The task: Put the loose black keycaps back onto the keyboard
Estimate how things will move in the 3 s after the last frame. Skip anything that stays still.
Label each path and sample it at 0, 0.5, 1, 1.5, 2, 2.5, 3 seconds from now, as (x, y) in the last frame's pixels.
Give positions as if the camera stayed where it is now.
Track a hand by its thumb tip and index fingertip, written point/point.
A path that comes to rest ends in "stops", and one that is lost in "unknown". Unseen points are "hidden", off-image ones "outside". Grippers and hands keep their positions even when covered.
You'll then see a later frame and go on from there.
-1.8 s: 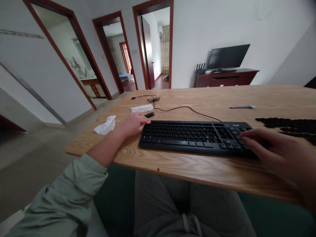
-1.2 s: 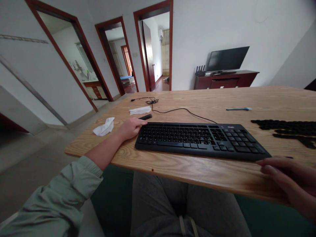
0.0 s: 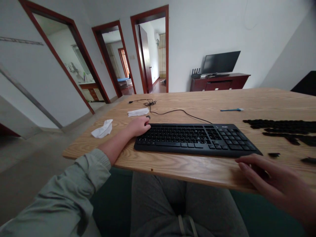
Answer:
black keycap: hidden hidden hidden hidden (296, 92) (278, 97) (223, 124)
left hand: (148, 125)/(147, 127) (148, 125)/(145, 127) (139, 129)/(140, 126) (183, 126)/(183, 123) (280, 96)/(279, 86) (240, 88)/(240, 80) (151, 111)/(149, 109)
right hand: (240, 169)/(237, 166) (238, 170)/(234, 167) (238, 167)/(234, 167) (259, 146)/(251, 141) outside/(283, 94) (287, 99)/(269, 97) (226, 127)/(222, 124)

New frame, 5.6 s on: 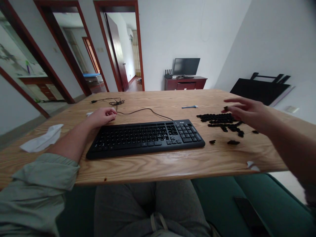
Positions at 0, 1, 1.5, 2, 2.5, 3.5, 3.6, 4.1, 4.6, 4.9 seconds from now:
black keycap: (226, 109) (185, 123) (172, 119) (169, 123) (168, 123) (168, 123) (168, 123) (168, 124) hidden hidden
right hand: (224, 118)/(216, 119) (185, 125)/(189, 123) (175, 123)/(172, 121) (171, 124)/(170, 125) (171, 124)/(169, 124) (172, 125)/(169, 124) (172, 125)/(169, 124) (171, 126)/(167, 126) (174, 125)/(167, 125) (175, 127)/(167, 126)

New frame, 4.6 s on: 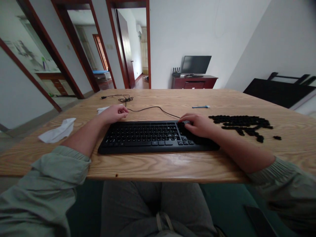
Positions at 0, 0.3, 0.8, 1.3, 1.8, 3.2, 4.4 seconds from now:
black keycap: (277, 138) (277, 138) (277, 138) (239, 129) (187, 116) (181, 116) (182, 119)
left hand: (128, 114)/(128, 114) (128, 114)/(128, 113) (128, 114)/(127, 112) (128, 114)/(127, 113) (182, 122)/(184, 115) (179, 119)/(178, 115) (180, 120)/(177, 114)
right hand: (186, 124)/(178, 123) (186, 125)/(178, 124) (287, 120)/(284, 121) unknown

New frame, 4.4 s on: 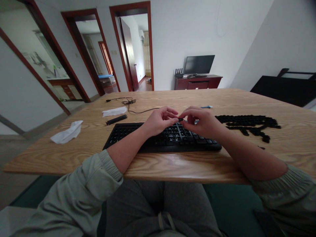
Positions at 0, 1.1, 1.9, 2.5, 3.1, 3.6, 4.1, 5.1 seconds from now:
left hand: (180, 121)/(177, 115) (161, 112)/(160, 112) (161, 114)/(161, 113) (161, 115)/(161, 115) stops
right hand: (183, 123)/(180, 120) (187, 123)/(185, 123) stops

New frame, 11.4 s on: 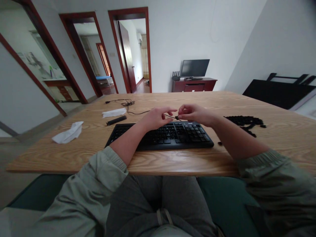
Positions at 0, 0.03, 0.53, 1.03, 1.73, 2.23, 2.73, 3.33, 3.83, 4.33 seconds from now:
black keycap: (177, 118) (175, 118) (173, 120) (171, 119) (169, 122) (166, 115) (165, 115) (173, 119) (172, 119) (167, 121)
black keycap: hidden hidden hidden hidden hidden hidden (268, 128) (180, 116) (175, 121) (175, 120)
left hand: (171, 119)/(176, 113) (171, 119)/(176, 114) (172, 122)/(173, 120) (170, 122)/(170, 120) (168, 124)/(167, 123) (167, 118)/(165, 118) (166, 118)/(164, 118) (171, 123)/(171, 120) (172, 123)/(171, 121) (167, 123)/(166, 122)
right hand: (179, 117)/(181, 115) (176, 117)/(179, 115) (173, 120)/(176, 118) (175, 122)/(170, 119) (180, 119)/(175, 117) unknown

